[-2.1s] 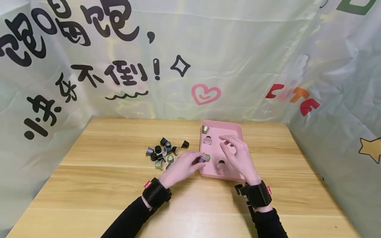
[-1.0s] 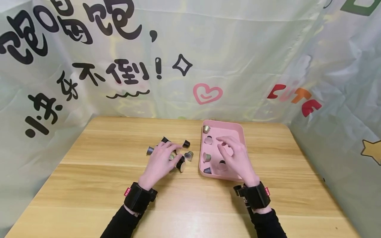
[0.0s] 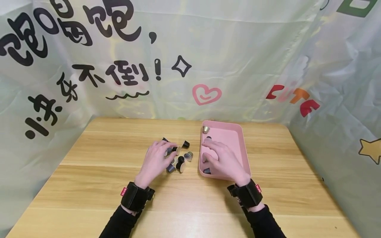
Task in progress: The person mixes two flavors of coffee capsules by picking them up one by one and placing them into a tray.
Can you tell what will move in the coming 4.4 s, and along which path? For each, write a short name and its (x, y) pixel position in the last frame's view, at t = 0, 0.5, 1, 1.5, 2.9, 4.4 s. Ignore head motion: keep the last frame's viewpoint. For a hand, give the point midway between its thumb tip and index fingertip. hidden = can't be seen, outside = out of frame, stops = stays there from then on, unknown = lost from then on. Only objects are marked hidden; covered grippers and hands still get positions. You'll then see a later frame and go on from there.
silver coffee capsule: (189, 156) (189, 156) (189, 156) (187, 158) (189, 155) (218, 131)
right hand: (206, 150) (196, 152) (189, 157) (190, 160) (191, 158) (217, 131)

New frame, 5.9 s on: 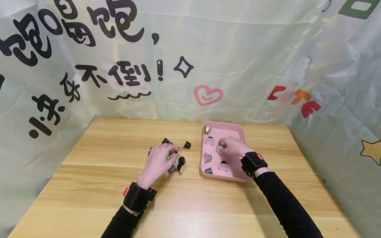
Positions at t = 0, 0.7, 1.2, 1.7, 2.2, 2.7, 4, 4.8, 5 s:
black coffee capsule: (182, 169) (182, 169) (182, 169) (182, 169) (180, 171) (182, 171) (186, 168) (189, 160) (191, 158)
left hand: (181, 154) (181, 154) (182, 156) (189, 169) (184, 173) (185, 172) (193, 172) (199, 165) (200, 162)
right hand: (223, 149) (223, 146) (214, 152) (211, 155) (212, 155) (213, 155) (219, 151) (223, 147) (224, 146)

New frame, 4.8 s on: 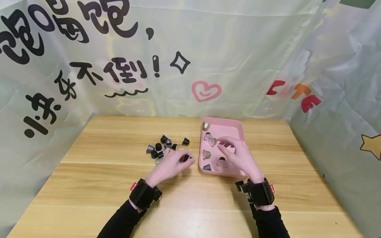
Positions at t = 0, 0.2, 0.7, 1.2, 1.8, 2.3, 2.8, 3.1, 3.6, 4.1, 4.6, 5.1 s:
black coffee capsule: (186, 158) (187, 156) (189, 150) (196, 144) (211, 145) (212, 148) stops
left hand: (197, 162) (198, 160) (200, 152) (208, 146) (207, 145) (179, 146) (169, 149) (166, 148) (165, 147) (165, 147) (165, 147) (169, 149)
right hand: (221, 144) (222, 143) (223, 142) (224, 142) (224, 142) (218, 145) (207, 151) (194, 158) (177, 167) (172, 170) (172, 169) (174, 171)

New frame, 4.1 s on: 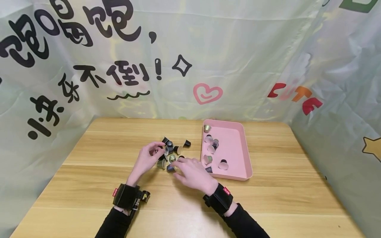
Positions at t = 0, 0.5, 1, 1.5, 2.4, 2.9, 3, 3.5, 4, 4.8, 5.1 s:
blue coffee capsule: (170, 169) (170, 169) (170, 169) (170, 169) (170, 169) (170, 169) (170, 169) (170, 169) (170, 169) (172, 177) (177, 179)
left hand: (167, 149) (167, 149) (170, 151) (173, 153) (174, 155) (174, 157) (174, 157) (170, 156) (167, 156) stops
right hand: (174, 172) (174, 171) (176, 173) (175, 174) (176, 175) (176, 178) (176, 179) (179, 180) (177, 178) (177, 186) (182, 186)

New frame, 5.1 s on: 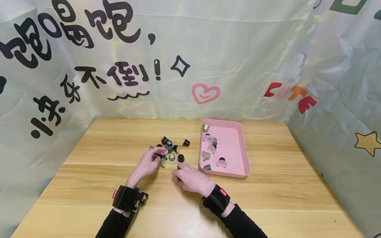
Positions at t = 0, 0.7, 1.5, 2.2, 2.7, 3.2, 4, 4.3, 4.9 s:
blue coffee capsule: (176, 177) (204, 157) (218, 152) stops
green coffee capsule: (163, 162) (161, 164) (160, 165) (162, 161) (167, 159) (176, 157) (209, 155) (211, 156) (211, 160)
left hand: (165, 156) (167, 160) (166, 169) (169, 162) (173, 160) (182, 159) (216, 160) (219, 159) (214, 158)
right hand: (181, 183) (203, 161) (231, 145) (239, 141) stops

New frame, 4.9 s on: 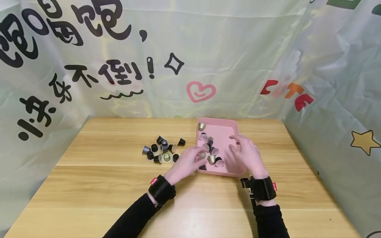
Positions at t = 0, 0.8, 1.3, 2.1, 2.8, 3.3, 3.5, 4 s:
left hand: (209, 158) (169, 149) (166, 148) (165, 148) (164, 149) (164, 148) (163, 148) (161, 146)
right hand: (234, 142) (225, 143) (216, 145) (205, 142) (200, 144) (194, 142) (190, 141) (184, 140)

